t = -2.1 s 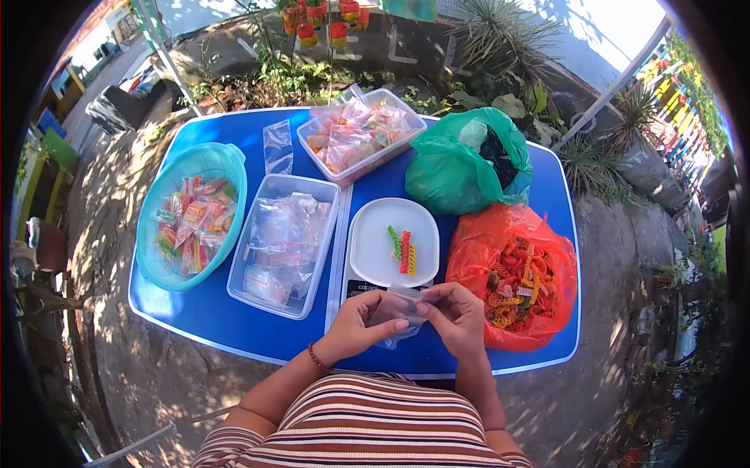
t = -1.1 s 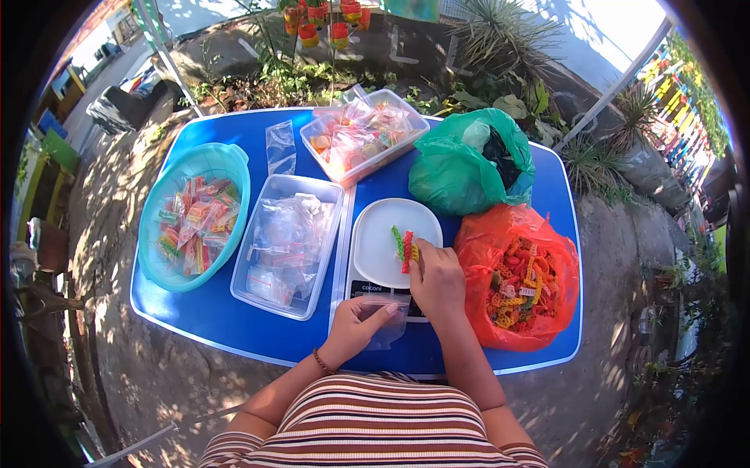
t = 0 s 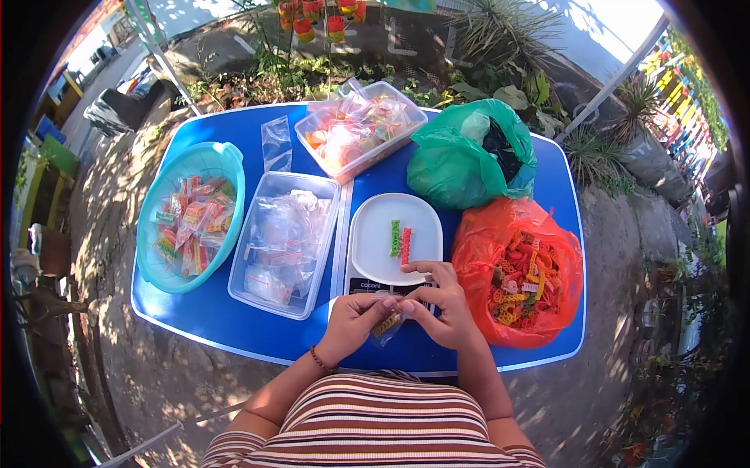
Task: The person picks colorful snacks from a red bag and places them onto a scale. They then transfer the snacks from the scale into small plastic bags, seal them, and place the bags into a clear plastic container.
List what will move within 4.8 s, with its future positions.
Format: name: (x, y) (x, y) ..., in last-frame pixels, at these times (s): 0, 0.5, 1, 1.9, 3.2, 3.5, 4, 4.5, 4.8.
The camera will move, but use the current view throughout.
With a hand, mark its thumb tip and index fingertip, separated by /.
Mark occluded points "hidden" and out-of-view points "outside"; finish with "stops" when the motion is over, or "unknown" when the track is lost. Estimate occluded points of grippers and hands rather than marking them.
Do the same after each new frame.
small clear zip bag: (389, 322) (376, 317) (391, 320) (377, 307) (384, 315) (378, 310) (385, 306) (390, 322) (389, 321)
red lattice snack: (405, 247) (412, 246) (409, 302) (370, 313) (382, 323) (377, 314) (385, 321) (393, 329) (389, 329)
green lattice snack: (395, 238) (395, 238) (395, 238) (394, 246) (386, 272) (388, 270) (401, 287) (385, 322) (382, 322)
pale pink lattice snack: hidden (405, 236) (405, 236) (408, 244) (381, 305) (369, 311) hidden hidden hidden
left hand: (389, 301)/(398, 302) (379, 301)/(383, 296) (399, 321)/(397, 312) (370, 287)/(382, 281) (384, 292)/(391, 292) (368, 286)/(378, 281) (381, 302)/(383, 291) (382, 296)/(398, 295) (381, 292)/(397, 291)
right hand: (407, 298)/(407, 289) (425, 257)/(428, 257) (421, 293)/(421, 283) (400, 252)/(403, 229) (399, 292)/(395, 287) (409, 275)/(406, 261) (426, 289)/(425, 283) (397, 305)/(398, 300) (405, 305)/(405, 295)

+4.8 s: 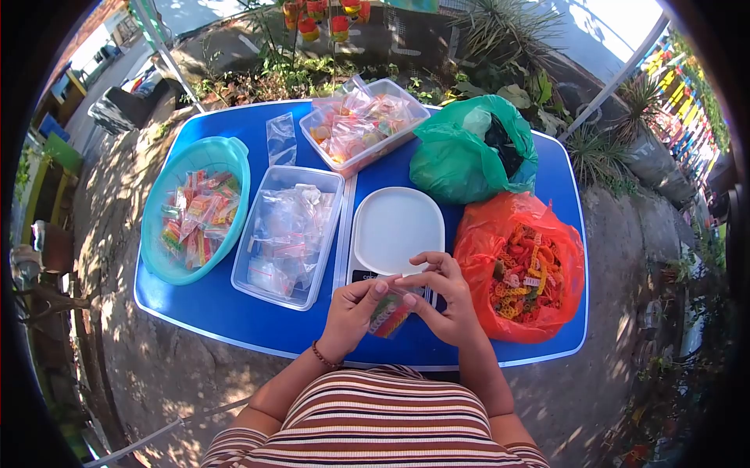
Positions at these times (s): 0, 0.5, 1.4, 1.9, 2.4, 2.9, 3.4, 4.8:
small clear zip bag: (390, 311) (407, 298) (401, 307) (408, 305) (408, 308) (371, 280) (240, 292) (198, 219)
yellow lattice snack: (396, 323) hidden hidden hidden hidden (378, 269) (235, 280) hidden
red lattice snack: (390, 319) hidden hidden hidden hidden (369, 274) hidden hidden
green lattice snack: (383, 312) hidden hidden hidden hidden (356, 276) hidden hidden
left hand: (383, 282)/(399, 283) (387, 300)/(392, 287) (393, 307)/(394, 304) (394, 306)/(392, 302) (398, 308)/(397, 299) (365, 308)/(358, 295) (240, 304)/(225, 290) (474, 320)/(481, 315)
right hand: (407, 295)/(406, 285) (426, 295)/(428, 293) (407, 311)/(410, 305) (421, 303)/(428, 301) (421, 306)/(427, 303) (384, 301)/(377, 280) (245, 301)/(233, 289) (530, 294)/(537, 270)

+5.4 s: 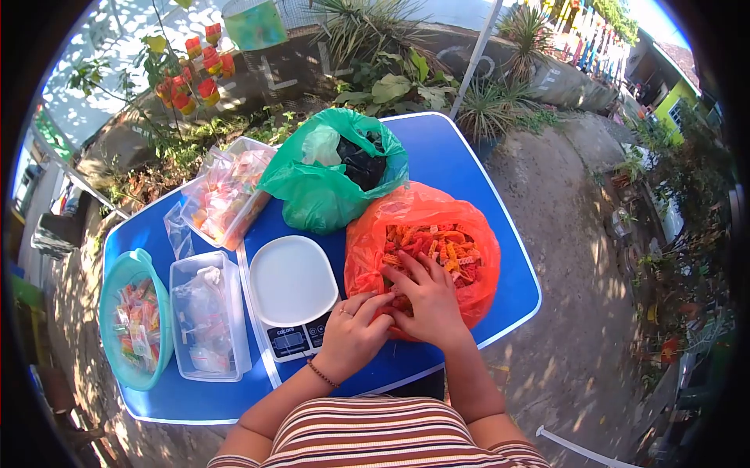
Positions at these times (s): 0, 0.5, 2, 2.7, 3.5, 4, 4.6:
wide orange lattice snack: hidden hidden hidden hidden hidden (329, 282) (294, 280)
left hand: (388, 331)/(385, 323) (383, 337)/(381, 323) (285, 338)/(280, 330) (384, 343)/(388, 329) (372, 347)/(374, 336) (309, 328)/(301, 317) (343, 340)/(342, 327)
right hand: (397, 305)/(391, 270) (423, 276)/(426, 251) (291, 295)/(288, 281) (398, 248)/(405, 229) (417, 285)/(409, 271) (339, 299)/(345, 294) (392, 282)/(393, 274)

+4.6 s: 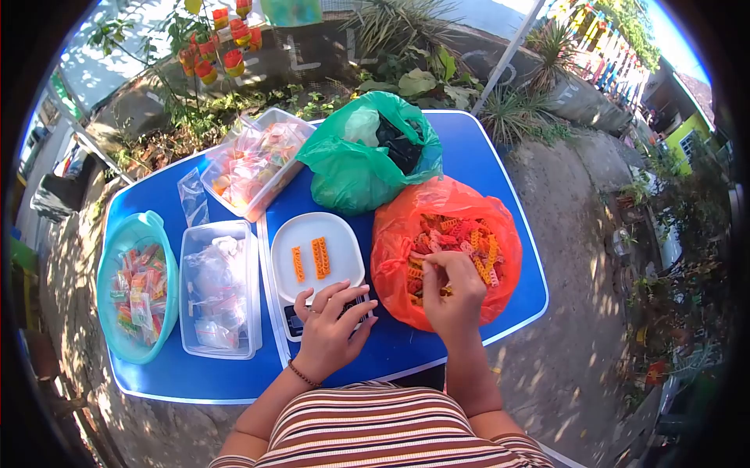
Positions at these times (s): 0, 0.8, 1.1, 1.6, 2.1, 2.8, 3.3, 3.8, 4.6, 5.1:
yellow lattice snack: hidden (462, 261) (396, 262) (306, 268) stops
crinkled clear plastic bag: hidden hidden hidden hidden hidden hidden (236, 302) (222, 301) (209, 318) (214, 314)
left hand: (369, 321)/(372, 307) (385, 333)/(390, 318) (351, 323)/(352, 308) (302, 322)/(297, 310) (287, 321)/(299, 305) (258, 330)/(254, 316) (231, 313)/(228, 305) (223, 312)/(219, 303) (175, 328)/(162, 318) (221, 326)/(191, 293)
right hand: (429, 267)/(431, 258) (464, 269)/(474, 265) (398, 268)/(402, 261) (329, 274)/(330, 264) (347, 293)/(349, 284) (262, 316)/(255, 307) (245, 325)/(237, 315) (255, 313)/(238, 273) (241, 310)/(237, 306) (237, 322)/(228, 317)

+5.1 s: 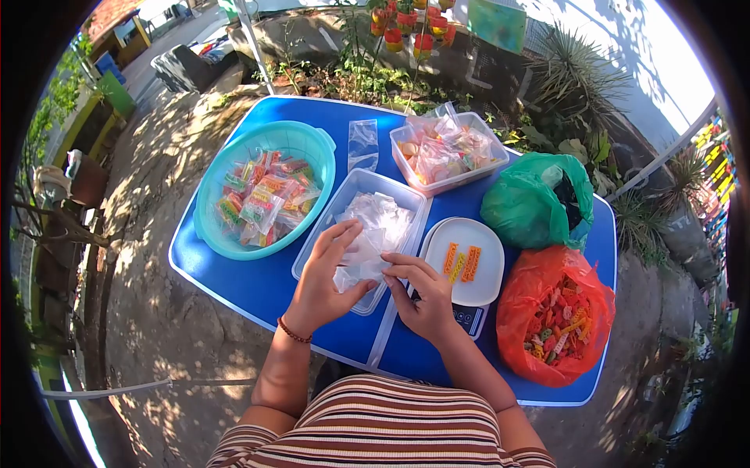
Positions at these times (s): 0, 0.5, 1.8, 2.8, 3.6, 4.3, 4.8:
crinkled clear plastic bag: (363, 260) (367, 184) (373, 162) stops
small clear zip bag: hidden hidden hidden (417, 292) (462, 321) (404, 318) (428, 314)
crumpled white scrap: hidden hidden hidden hidden hidden (379, 303) (400, 329)
left hand: (368, 275)/(362, 229) (373, 202)/(376, 195) (358, 250)/(362, 234) (432, 303)/(427, 287) (386, 237)/(384, 229) (377, 312)/(381, 288) (397, 325)/(398, 323)
right hand: (389, 280)/(385, 271) (381, 285)/(376, 261) (390, 302)/(381, 288) (425, 297)/(428, 282) (483, 322)/(486, 319) (417, 314)/(418, 306) (447, 313)/(450, 308)

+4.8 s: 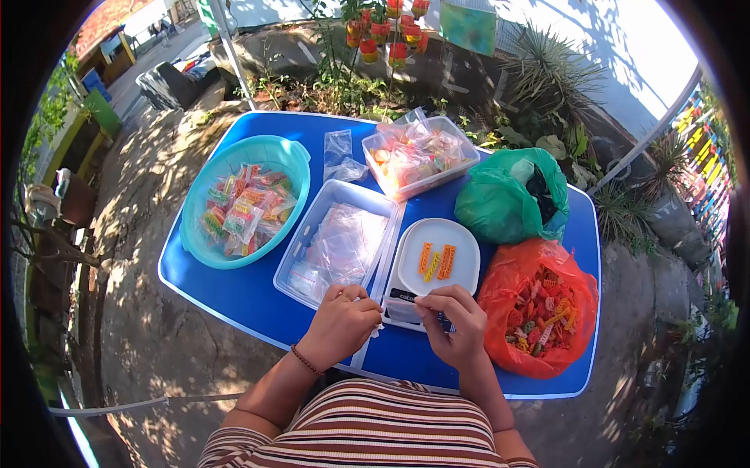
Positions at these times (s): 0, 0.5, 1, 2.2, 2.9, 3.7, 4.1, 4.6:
narrow orange lattice snack: (425, 259) (425, 259) (425, 259) (425, 259) (425, 259) (425, 255) (429, 262) (442, 292)
wide orange lattice snack: (446, 262) (446, 262) (446, 262) (451, 259) (436, 310) (414, 323) (416, 328) (415, 332)
yellow lattice snack: (432, 267) (432, 267) (432, 267) (432, 267) (432, 267) (430, 267) (443, 270) (462, 273)
small clear zip bag: (401, 309) (432, 315) (419, 322) (415, 315) (419, 329) (409, 318) (412, 322) (419, 323)
left hand: (375, 325)/(376, 322) (427, 320)/(430, 302) (424, 304)/(427, 300) (424, 314)/(418, 303) (433, 321)/(432, 314) (400, 294)/(412, 293) (411, 304)/(418, 302) (426, 319)/(422, 309)
right hand: (420, 308)/(421, 302) (446, 311)/(449, 302) (459, 280)/(457, 264) (447, 277)/(446, 265) (444, 302)/(445, 298) (421, 278)/(426, 258) (433, 277)/(433, 269) (434, 302)/(450, 278)

